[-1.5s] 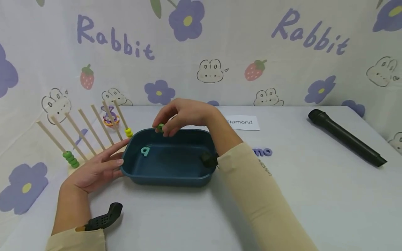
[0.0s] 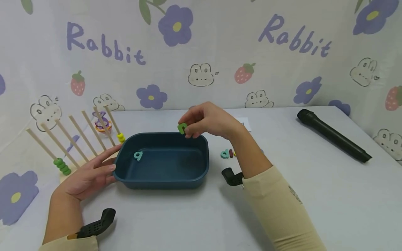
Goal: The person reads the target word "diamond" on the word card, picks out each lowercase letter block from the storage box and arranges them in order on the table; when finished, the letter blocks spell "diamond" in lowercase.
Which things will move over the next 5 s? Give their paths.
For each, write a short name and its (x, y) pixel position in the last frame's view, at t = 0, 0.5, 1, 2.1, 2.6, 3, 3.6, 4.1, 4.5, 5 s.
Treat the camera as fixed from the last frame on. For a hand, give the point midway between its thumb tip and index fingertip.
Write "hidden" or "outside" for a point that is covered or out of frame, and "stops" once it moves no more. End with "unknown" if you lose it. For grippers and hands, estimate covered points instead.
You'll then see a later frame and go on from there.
green letter n block: (183, 128) (198, 127) (216, 130) (268, 144) (268, 151) stops
right hand: (188, 127) (202, 128) (219, 132) (264, 144) (265, 151) (264, 150) (254, 135) (226, 127) (204, 123) (177, 123)

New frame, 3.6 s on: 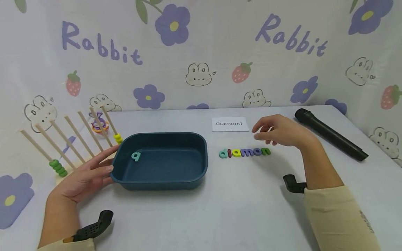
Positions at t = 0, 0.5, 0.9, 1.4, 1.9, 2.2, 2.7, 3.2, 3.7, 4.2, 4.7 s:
right hand: (252, 135) (224, 127) (202, 122) (175, 123) (152, 131) (146, 138) (143, 149) (147, 157) (149, 159) (146, 153) (150, 150)

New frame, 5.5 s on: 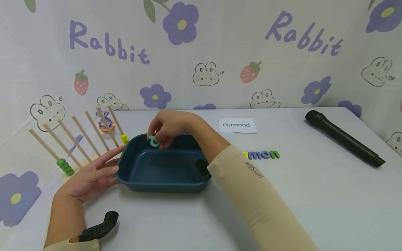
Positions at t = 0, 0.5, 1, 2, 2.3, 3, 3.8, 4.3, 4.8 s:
teal letter d block: (154, 142) (160, 134) (162, 127) (204, 129) (219, 127) (255, 126) (279, 135) (286, 141) (285, 149)
right hand: (159, 139) (165, 135) (169, 128) (208, 130) (221, 127) (254, 126) (275, 135) (281, 140) (281, 147)

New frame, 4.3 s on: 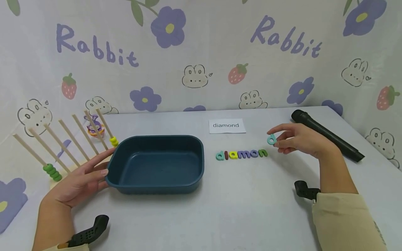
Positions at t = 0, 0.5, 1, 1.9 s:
teal letter d block: (272, 139) (272, 147) (272, 150) (271, 151)
right hand: (268, 139) (269, 146) (268, 148) (267, 149)

